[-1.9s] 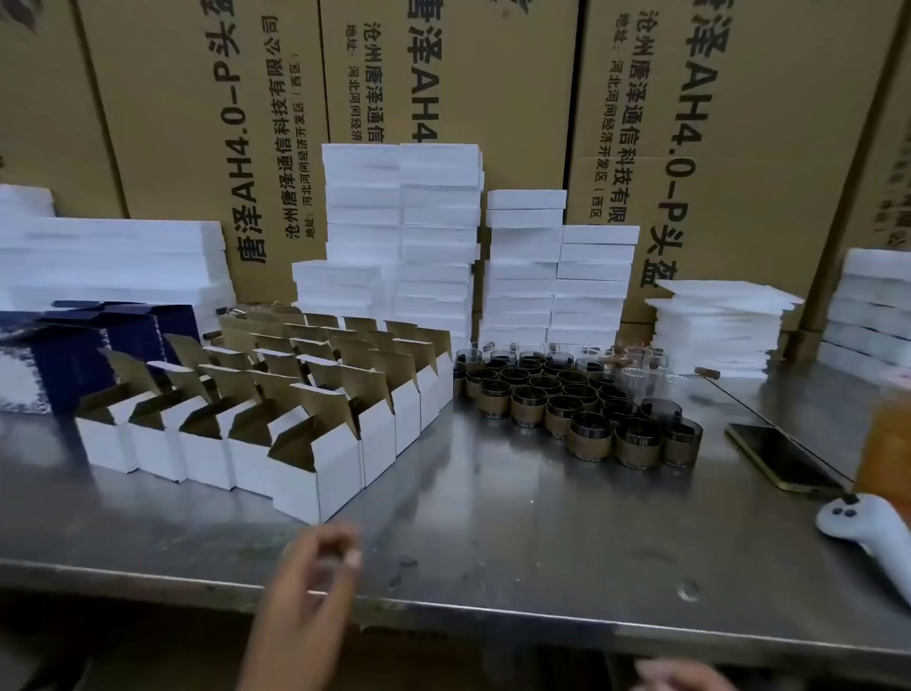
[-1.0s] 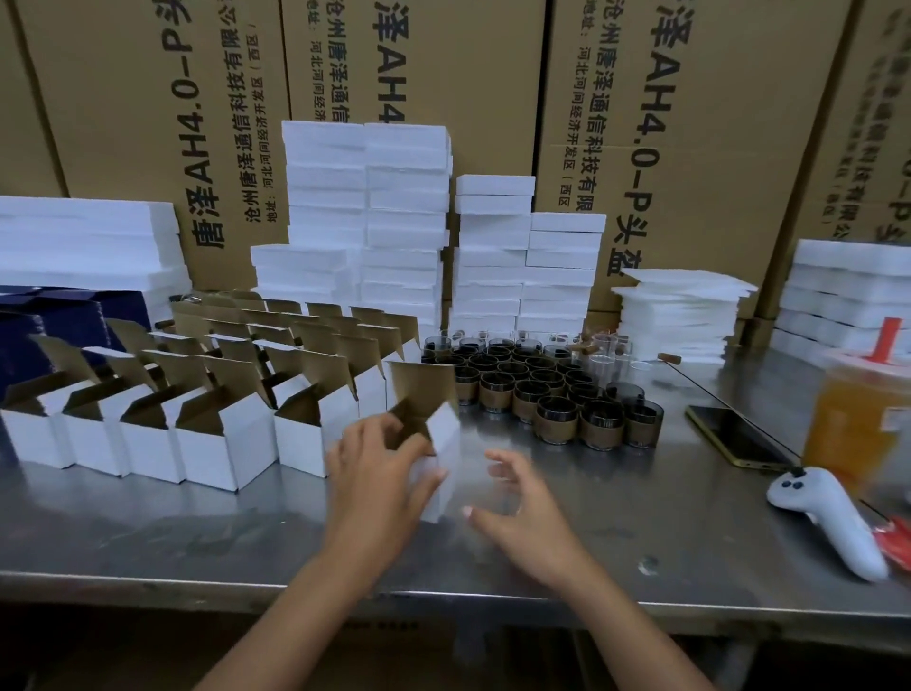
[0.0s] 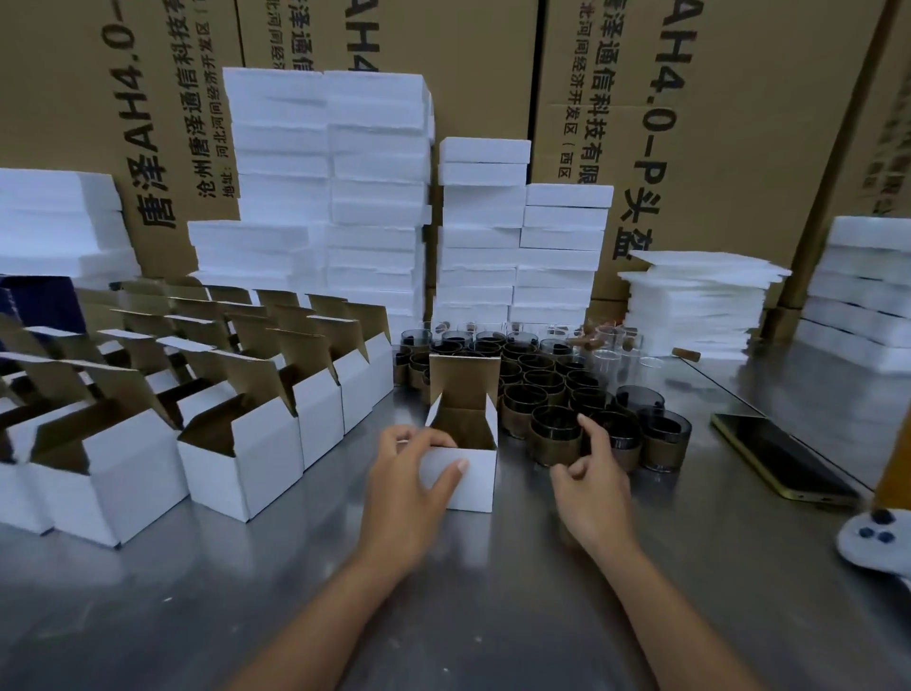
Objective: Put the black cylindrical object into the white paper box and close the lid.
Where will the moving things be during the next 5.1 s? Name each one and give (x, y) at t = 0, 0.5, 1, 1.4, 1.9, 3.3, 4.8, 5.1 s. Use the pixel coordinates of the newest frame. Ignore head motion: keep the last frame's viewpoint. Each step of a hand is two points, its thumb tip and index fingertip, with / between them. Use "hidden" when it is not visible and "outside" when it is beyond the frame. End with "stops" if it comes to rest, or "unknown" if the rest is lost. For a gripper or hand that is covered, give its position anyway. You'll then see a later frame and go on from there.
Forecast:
black glass cup with brown sleeve: (555, 435) (556, 453) (486, 461) (484, 461) (505, 445) (491, 456) (504, 460) (515, 447)
left hand: (463, 459)/(461, 450) (459, 453)/(456, 419) (451, 447)/(472, 446) (461, 455)/(477, 450) (459, 461)/(477, 436) (479, 470)/(475, 428) (462, 462)/(482, 435) (440, 447)/(446, 412)
right hand: (559, 463)/(576, 409) (531, 466)/(559, 453) (479, 464)/(505, 434) (468, 480)/(493, 432) (528, 440)/(491, 445) (461, 494)/(506, 425) (514, 455)/(490, 462) (485, 471)/(532, 430)

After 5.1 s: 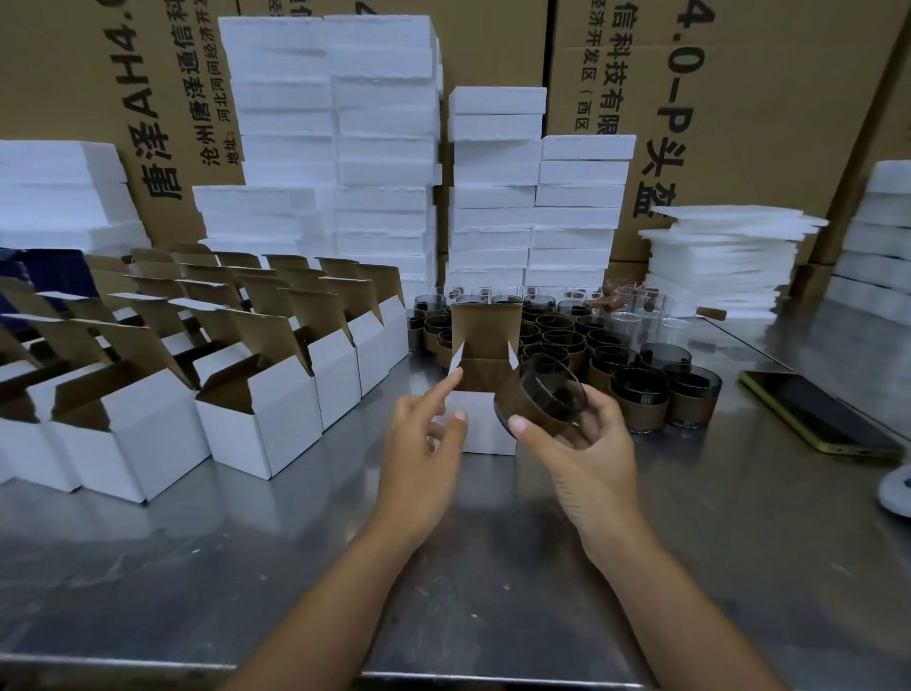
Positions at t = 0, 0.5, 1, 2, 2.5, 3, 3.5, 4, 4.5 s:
white paper box: (483, 402) (483, 413) (518, 446) (517, 452) (514, 453) (519, 455) (519, 457) (516, 458) (507, 454)
black glass cup with brown sleeve: (539, 399) (533, 387) (535, 381) (527, 395) (511, 421) hidden hidden hidden hidden
left hand: (461, 402)/(466, 365) (476, 414)/(476, 404) (511, 431)/(498, 429) (511, 435)/(497, 434) (519, 437)/(500, 437) (481, 399)/(510, 414) (472, 407)/(503, 395) (489, 408)/(503, 401) (480, 422)/(476, 377)
right hand: (508, 424)/(557, 382) (497, 425)/(553, 368) (509, 422)/(558, 353) (503, 409)/(518, 404) (528, 411)/(511, 432) (539, 413)/(557, 370) (556, 398)/(539, 398) (516, 407)/(524, 395) (481, 457)/(496, 414)

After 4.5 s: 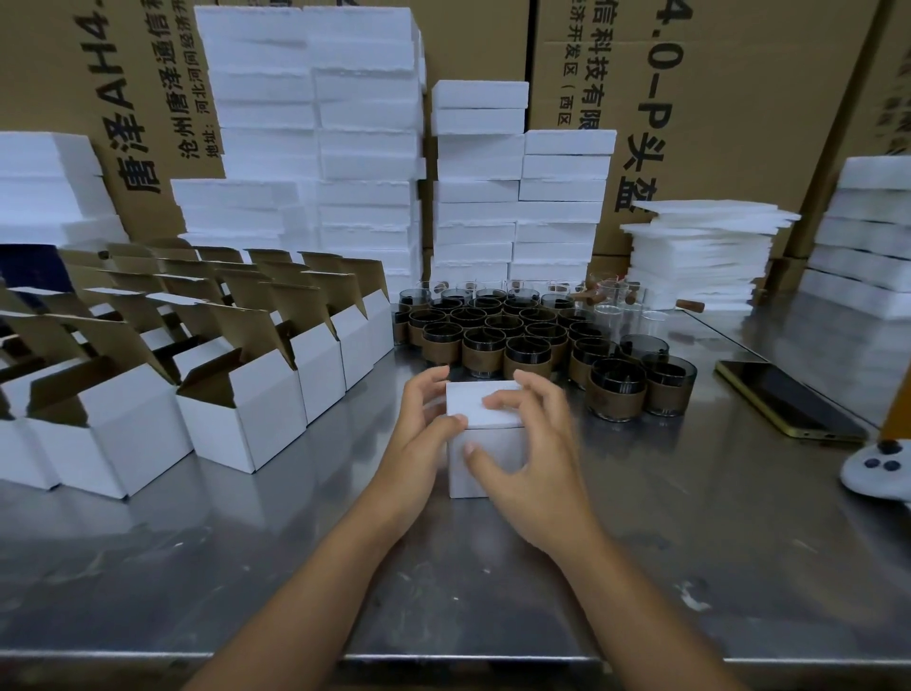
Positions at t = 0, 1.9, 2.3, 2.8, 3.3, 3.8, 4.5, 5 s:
white paper box: (487, 442) (653, 311) (660, 314) stops
white paper box: (242, 410) (242, 410) (242, 410) (242, 410) (251, 411) (419, 371) (469, 397) (466, 397)
left hand: (462, 413)/(458, 369) (453, 405)/(468, 393) (458, 394)/(468, 390) (379, 380)/(388, 366) (258, 412)/(234, 363) (458, 376)/(439, 315) (466, 387)/(473, 387) (461, 382)/(459, 379)
right hand: (462, 447)/(477, 404) (645, 287)/(668, 294) (548, 260)/(549, 235) (512, 412)/(504, 408) (518, 415)/(510, 416) (458, 437)/(476, 364) (490, 406)/(513, 341) (589, 401)/(616, 388)

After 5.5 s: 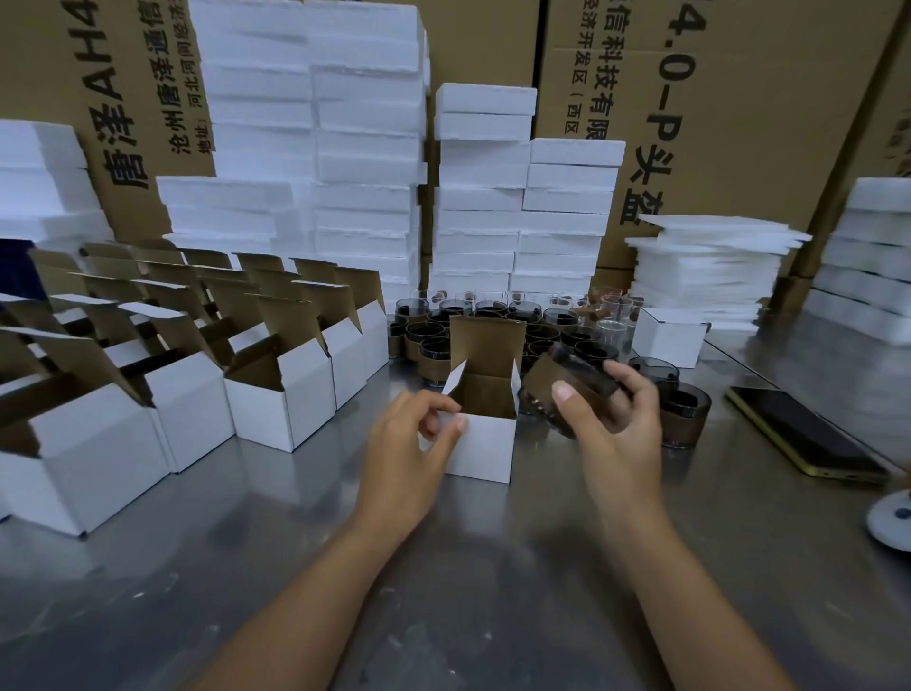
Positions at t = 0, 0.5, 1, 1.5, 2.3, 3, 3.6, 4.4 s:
white paper box: (477, 429) (479, 394) stops
black glass cup with brown sleeve: (568, 389) (512, 421) (532, 398) (531, 396) (510, 418) (497, 406) (516, 411) (518, 407)
left hand: (460, 419)/(460, 411) (478, 415)/(495, 406) (475, 406)/(499, 382) (476, 409)/(498, 384) (463, 394)/(514, 406) (493, 423)/(489, 370) (490, 418)/(498, 399) (486, 412)/(492, 385)
right hand: (556, 387)/(600, 359) (478, 428)/(533, 386) (555, 383)/(519, 391) (557, 379)/(526, 383) (473, 443)/(523, 373) (468, 442)/(515, 365) (520, 405)/(516, 394) (522, 404)/(522, 391)

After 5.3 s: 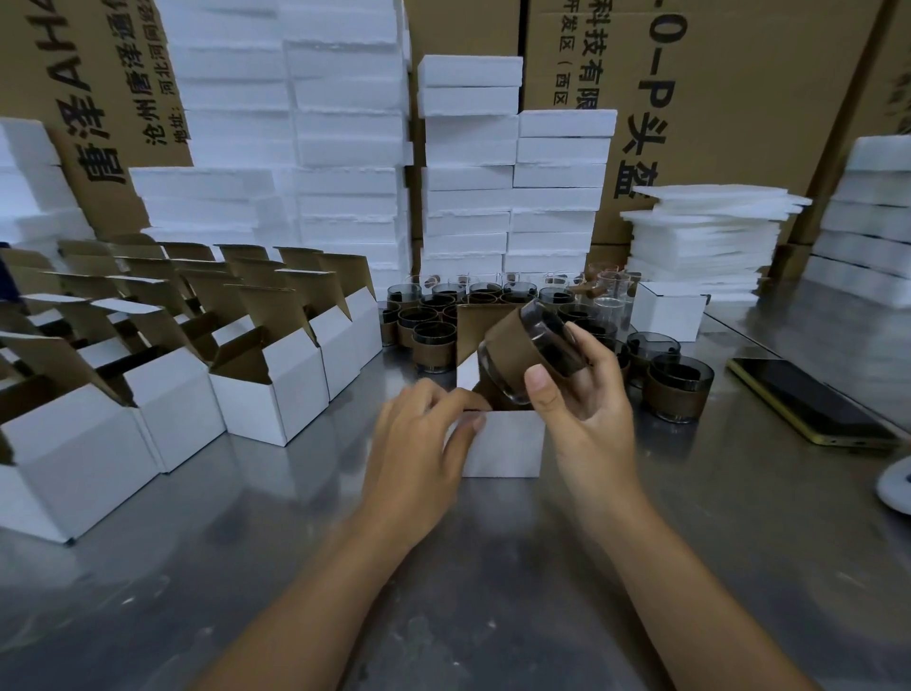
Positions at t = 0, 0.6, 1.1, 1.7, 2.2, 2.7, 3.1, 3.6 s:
white paper box: (500, 426) (514, 444) (507, 442) (511, 439) (512, 440) (504, 442) (501, 442) (494, 438)
black glass cup with brown sleeve: (531, 350) (530, 367) (523, 372) (513, 412) hidden hidden hidden hidden
left hand: (476, 413)/(485, 407) (505, 428)/(493, 430) (501, 425)/(486, 426) (484, 397)/(486, 374) (481, 404)/(495, 401) (488, 398)/(484, 387) (481, 399)/(479, 389) (477, 409)/(470, 365)
right hand: (525, 380)/(554, 325) (507, 389)/(529, 353) (504, 404)/(523, 400) (550, 372)/(529, 357) (534, 397)/(535, 363) (498, 391)/(505, 377) (495, 396)/(504, 382) (516, 399)/(491, 376)

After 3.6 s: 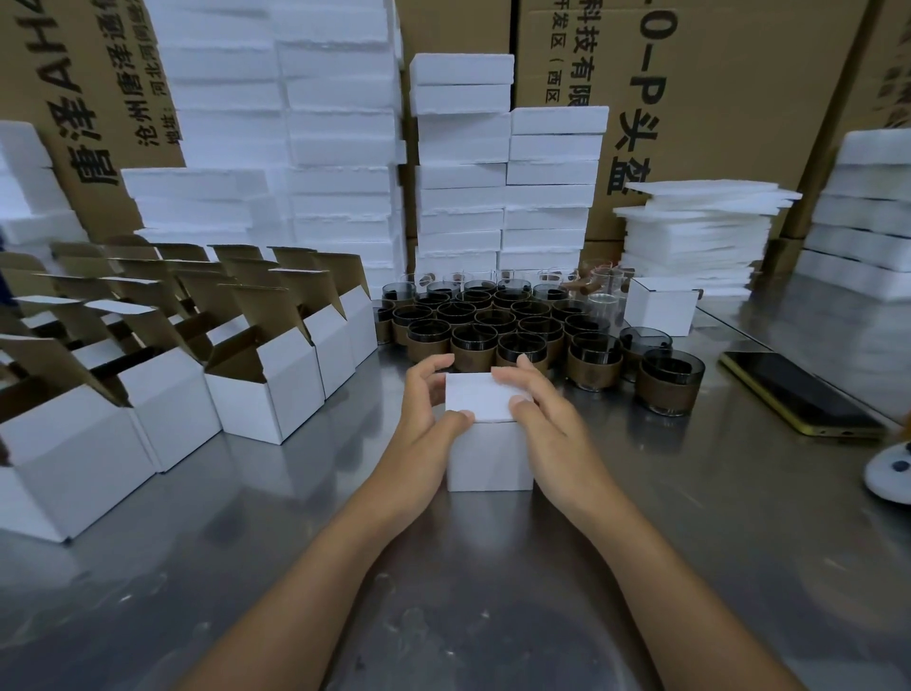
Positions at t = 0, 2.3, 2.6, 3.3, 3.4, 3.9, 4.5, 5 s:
white paper box: (660, 306) hidden (612, 298) (617, 306) stops
white paper box: (488, 433) (669, 305) stops
white paper box: (265, 385) (265, 385) (265, 385) (265, 385) (265, 385) (264, 374) (356, 380) (445, 373)

